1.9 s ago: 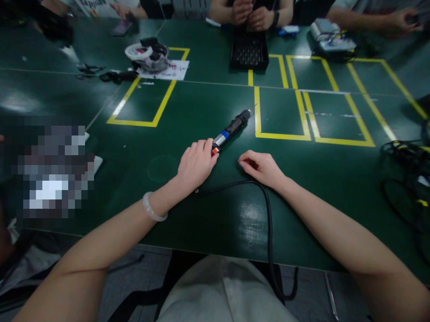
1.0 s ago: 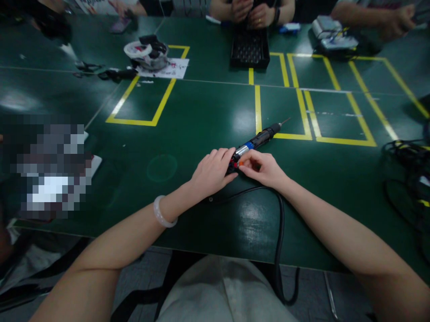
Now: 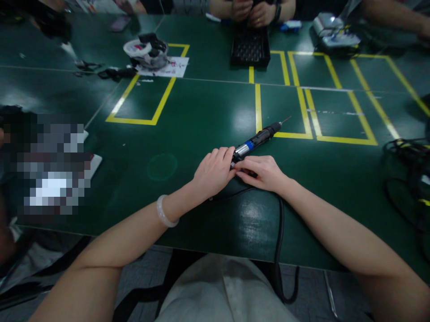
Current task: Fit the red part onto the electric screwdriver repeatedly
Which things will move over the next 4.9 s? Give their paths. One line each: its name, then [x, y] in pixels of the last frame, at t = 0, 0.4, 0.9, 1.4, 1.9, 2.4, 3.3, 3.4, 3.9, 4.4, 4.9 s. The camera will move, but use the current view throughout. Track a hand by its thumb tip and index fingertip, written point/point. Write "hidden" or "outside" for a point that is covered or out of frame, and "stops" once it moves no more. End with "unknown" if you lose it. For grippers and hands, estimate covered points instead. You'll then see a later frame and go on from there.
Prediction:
black and blue corded electric screwdriver: [243, 150] [228, 144] [169, 117] [139, 105] [140, 105] [161, 114] [244, 153] stops
small red part: hidden hidden hidden hidden [140, 116] [155, 121] [237, 164] [238, 164] [239, 169] stops
left hand: [235, 166]/[233, 150] [221, 161]/[218, 143] [173, 130]/[160, 124] [145, 114]/[132, 114] [146, 117]/[132, 114] [161, 125]/[153, 122] [236, 167]/[234, 154] [238, 171]/[235, 154] [237, 175]/[235, 152] [241, 178]/[234, 153] [236, 169]/[234, 151]
right hand: [238, 173]/[236, 172] [241, 167]/[239, 170] [241, 166]/[240, 170] [241, 166]/[240, 169] [240, 167]/[239, 170] [240, 166]/[240, 170] [237, 169]/[233, 162] [237, 167]/[236, 164] [238, 173]/[239, 172] [235, 180]/[239, 178] [239, 171]/[239, 169]

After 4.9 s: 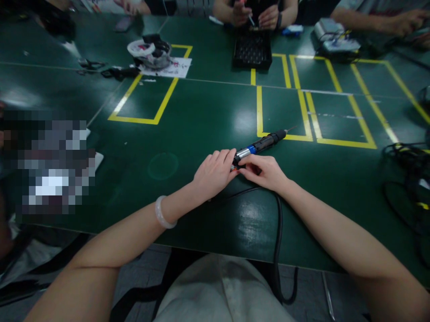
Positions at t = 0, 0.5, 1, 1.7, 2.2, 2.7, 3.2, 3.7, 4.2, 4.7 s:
black and blue corded electric screwdriver: [245, 154] [208, 132] [154, 106] [148, 103] [166, 109] [218, 135] [248, 154] stops
small red part: [237, 171] hidden hidden [149, 114] [160, 116] [210, 143] [241, 162] [242, 168] [241, 170] [240, 171]
left hand: [237, 169]/[235, 152] [204, 147]/[199, 132] [158, 117]/[146, 114] [154, 115]/[139, 112] [165, 119]/[157, 117] [213, 147]/[209, 137] [242, 170]/[240, 153] [237, 176]/[240, 152] [240, 177]/[239, 152] [240, 170]/[238, 151]
right hand: [240, 171]/[240, 169] [241, 168]/[241, 167] [242, 166]/[241, 168] [241, 166]/[241, 169] [241, 166]/[241, 170] [241, 166]/[240, 168] [240, 165]/[240, 163] [240, 173]/[241, 171] [239, 179]/[241, 180] [244, 170]/[247, 174]

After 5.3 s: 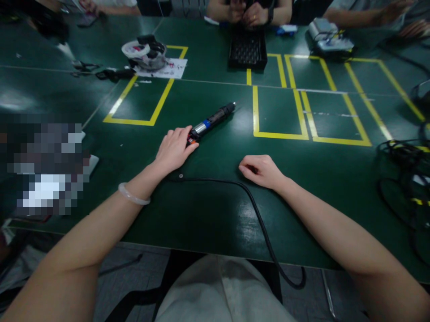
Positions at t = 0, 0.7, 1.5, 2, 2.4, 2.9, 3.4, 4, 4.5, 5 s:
black and blue corded electric screwdriver: [200, 129] [135, 102] [134, 101] [170, 119] [225, 143] [242, 154] [246, 154] [245, 153] [189, 120] [133, 102]
small red part: hidden hidden [128, 107] [164, 124] [218, 150] [241, 158] [235, 173] [235, 170] [183, 133] [156, 123]
left hand: [196, 144]/[191, 127] [140, 115]/[126, 111] [137, 105]/[124, 110] [170, 129]/[163, 122] [219, 155]/[217, 143] [237, 173]/[236, 152] [234, 174]/[235, 152] [236, 169]/[233, 148] [187, 135]/[178, 121] [138, 112]/[123, 108]
right hand: [240, 168]/[243, 173] [240, 167]/[243, 173] [238, 167]/[241, 172] [237, 167]/[241, 173] [237, 167]/[235, 163] [237, 160]/[242, 160] [235, 177]/[237, 175] [240, 165]/[243, 171] stops

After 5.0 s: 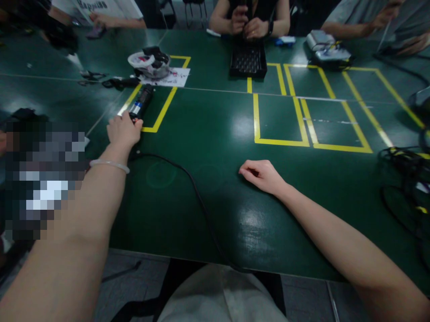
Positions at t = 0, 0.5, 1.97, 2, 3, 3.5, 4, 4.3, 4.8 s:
black and blue corded electric screwdriver: [136, 110] [132, 110] [244, 156] [244, 156] [246, 158] [246, 158] [222, 142] [180, 125] [138, 111]
small red part: [159, 130] [134, 120] [236, 166] [238, 166] [238, 175] [238, 173] [194, 150] [171, 138] [139, 122]
left hand: [141, 119]/[127, 115] [142, 118]/[123, 118] [236, 169]/[235, 154] [237, 170]/[235, 154] [239, 181]/[236, 154] [240, 173]/[235, 153] [215, 158]/[211, 140] [181, 140]/[171, 126] [146, 119]/[131, 119]
right hand: [241, 171]/[242, 177] [240, 172]/[241, 177] [238, 172]/[235, 162] [238, 173]/[236, 165] [238, 179]/[238, 178] [241, 173]/[241, 175] stops

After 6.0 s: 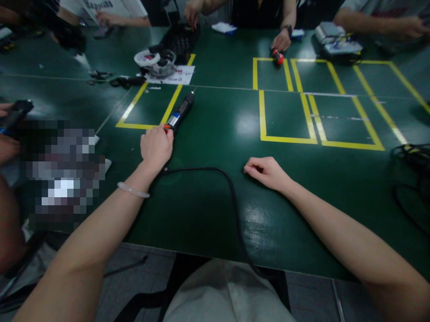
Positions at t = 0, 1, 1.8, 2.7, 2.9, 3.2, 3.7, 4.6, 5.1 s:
black and blue corded electric screwdriver: [173, 121] [250, 158] [254, 158] [237, 148] [213, 136] [170, 120] [148, 111] [147, 110] [172, 121]
small red part: [167, 127] [248, 164] [243, 177] [190, 145] [180, 140] [168, 133] [157, 127] [138, 116] [163, 128]
left hand: [171, 130]/[165, 128] [244, 176]/[242, 155] [247, 183]/[241, 154] [228, 163]/[227, 143] [207, 150]/[203, 133] [173, 131]/[163, 122] [156, 118]/[142, 117] [146, 117]/[136, 122] [169, 131]/[162, 130]
right hand: [244, 169]/[248, 175] [245, 167]/[249, 166] [244, 181]/[245, 180] [250, 167]/[257, 176] [249, 167]/[257, 176] [249, 167]/[254, 175] stops

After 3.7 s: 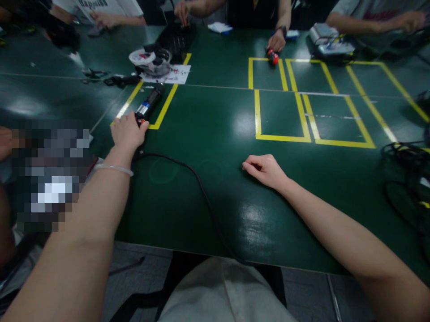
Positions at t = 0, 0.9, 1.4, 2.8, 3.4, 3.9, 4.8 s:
black and blue corded electric screwdriver: [142, 110] [141, 110] [167, 120] [248, 155] [249, 156] [249, 157] [175, 119]
small red part: [152, 126] [133, 115] [158, 127] [243, 167] [239, 175] [240, 172] [171, 132]
left hand: [151, 117]/[137, 117] [140, 116]/[131, 122] [164, 130]/[157, 129] [239, 173]/[239, 153] [241, 178]/[239, 153] [242, 171]/[240, 152] [176, 133]/[167, 121]
right hand: [243, 165]/[248, 173] [242, 165]/[247, 173] [242, 165]/[246, 173] [240, 174]/[245, 170] [239, 179]/[240, 178] [242, 171]/[242, 174] [243, 164]/[244, 171]

